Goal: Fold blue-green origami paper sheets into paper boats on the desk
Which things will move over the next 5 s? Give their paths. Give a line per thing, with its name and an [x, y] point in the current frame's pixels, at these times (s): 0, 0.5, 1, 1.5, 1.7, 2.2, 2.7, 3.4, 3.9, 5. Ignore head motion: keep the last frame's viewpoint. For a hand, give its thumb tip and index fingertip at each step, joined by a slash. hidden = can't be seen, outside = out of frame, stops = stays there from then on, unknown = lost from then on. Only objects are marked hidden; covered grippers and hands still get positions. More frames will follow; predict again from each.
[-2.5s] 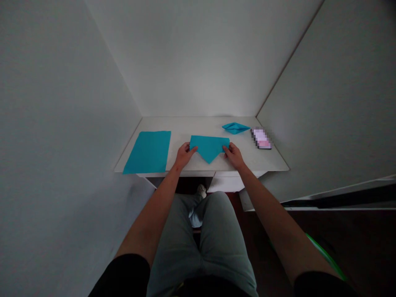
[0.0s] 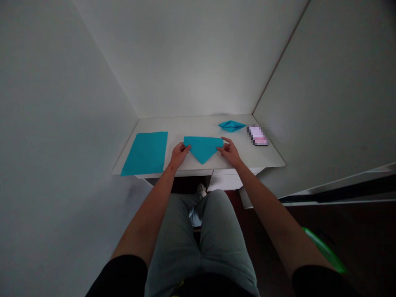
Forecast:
left hand: [192, 145]/[188, 147] [185, 148]/[191, 146] [191, 146]/[190, 149] [194, 149]/[191, 147] [194, 151]/[192, 146] [192, 150]/[191, 144] [192, 149]/[191, 144] [192, 149]/[191, 144] [193, 149]/[191, 150] [195, 155]/[198, 151]
right hand: [217, 148]/[219, 139] [222, 148]/[217, 145] [218, 146]/[220, 149] [219, 147]/[218, 144] [218, 148]/[217, 143] [216, 148]/[216, 143] [216, 148]/[216, 144] [217, 145]/[217, 145] [215, 149]/[217, 144] [212, 156]/[208, 151]

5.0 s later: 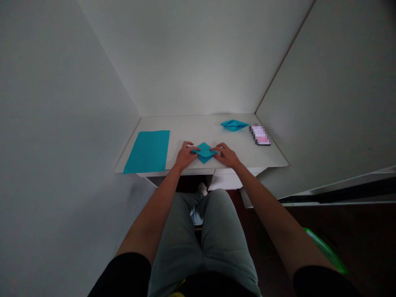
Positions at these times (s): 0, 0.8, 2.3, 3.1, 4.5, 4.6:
blue-green origami paper: [204, 153] [205, 155] [204, 150] [204, 143] [214, 147] [214, 148]
left hand: [197, 154]/[199, 150] [198, 153]/[199, 150] [199, 151]/[197, 145] [197, 151]/[195, 151] [208, 152]/[208, 147] [209, 152]/[208, 149]
right hand: [213, 156]/[210, 150] [212, 154]/[215, 152] [213, 152]/[212, 143] [213, 152]/[213, 148] [216, 147]/[218, 148] [218, 146]/[219, 151]

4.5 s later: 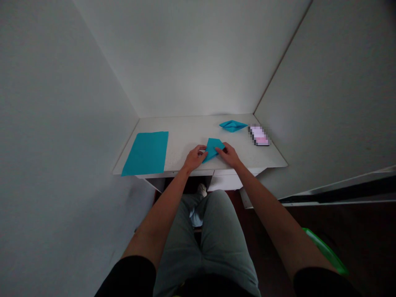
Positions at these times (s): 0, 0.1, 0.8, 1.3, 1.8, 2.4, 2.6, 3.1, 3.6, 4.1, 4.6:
blue-green origami paper: [213, 148] [214, 149] [211, 153] [209, 154] [210, 156] [212, 155] stops
left hand: [207, 153]/[207, 148] [208, 153]/[208, 150] [204, 153]/[206, 147] [203, 150]/[203, 143] [205, 150]/[203, 145] [205, 153]/[206, 148] [202, 153]/[206, 151] [206, 153]/[205, 148] [211, 158]/[209, 147] stops
right hand: [215, 148]/[217, 149] [217, 147]/[219, 151] [216, 150]/[218, 140] [215, 149]/[212, 149] [216, 150]/[214, 148] [219, 148]/[219, 147] [220, 147]/[218, 147] [220, 146]/[220, 145] [209, 155]/[208, 150] stops

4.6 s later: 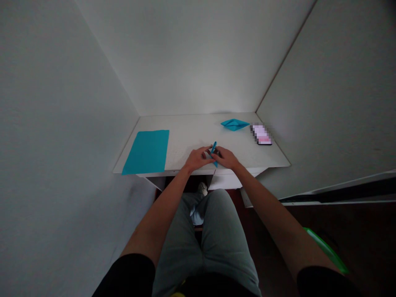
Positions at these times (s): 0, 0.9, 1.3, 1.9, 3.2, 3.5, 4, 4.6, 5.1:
left hand: [214, 160]/[213, 146] [215, 159]/[212, 146] [215, 158]/[211, 147] [215, 158]/[211, 148] [214, 156]/[210, 147] [207, 154]/[209, 147] [202, 148]/[207, 145] [206, 148]/[207, 149] [203, 145]/[205, 149]
right hand: [211, 155]/[210, 150] [217, 151]/[211, 151] [216, 151]/[213, 152] [211, 154]/[211, 148] [213, 151]/[212, 146] [216, 149]/[213, 145] [217, 149]/[213, 145] [215, 149]/[216, 147] [218, 145]/[219, 149]

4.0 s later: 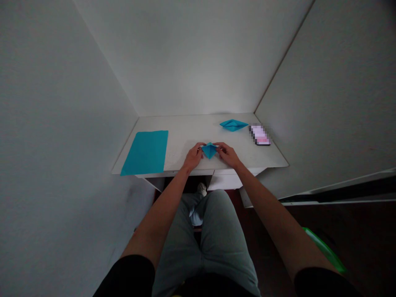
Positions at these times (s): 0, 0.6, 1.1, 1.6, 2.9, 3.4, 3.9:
blue-green origami paper: [210, 150] [210, 150] [210, 147] [210, 143] [208, 146] [228, 132] [233, 135]
left hand: [201, 148]/[206, 145] [205, 149]/[206, 150] [202, 146]/[204, 149] [201, 145]/[199, 146] [194, 139]/[195, 147] [191, 138]/[192, 142] [197, 144]/[195, 142]
right hand: [216, 150]/[212, 145] [214, 150]/[215, 148] [217, 146]/[218, 149] [220, 143]/[223, 147] [222, 141]/[220, 151] [238, 137]/[235, 134] [227, 142]/[224, 139]

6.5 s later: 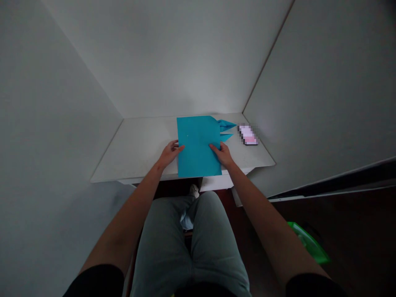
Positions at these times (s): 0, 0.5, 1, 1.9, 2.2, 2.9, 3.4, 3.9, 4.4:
blue-green origami paper: [199, 147] [195, 147] [194, 158] [193, 152] [194, 157] [194, 155] [194, 153] stops
left hand: [184, 145]/[180, 142] [177, 148]/[178, 147] [176, 146]/[178, 146] [181, 149]/[180, 145] [185, 155]/[188, 151] [193, 164]/[192, 157] [190, 159]/[192, 155] [189, 156]/[183, 150] [189, 156]/[184, 153]
right hand: [210, 145]/[209, 142] [211, 145]/[212, 145] [214, 145]/[212, 143] [205, 150]/[205, 144] [204, 151]/[200, 148] [201, 155]/[199, 152] [198, 160]/[199, 152] [203, 151]/[205, 149] [206, 149]/[207, 146]

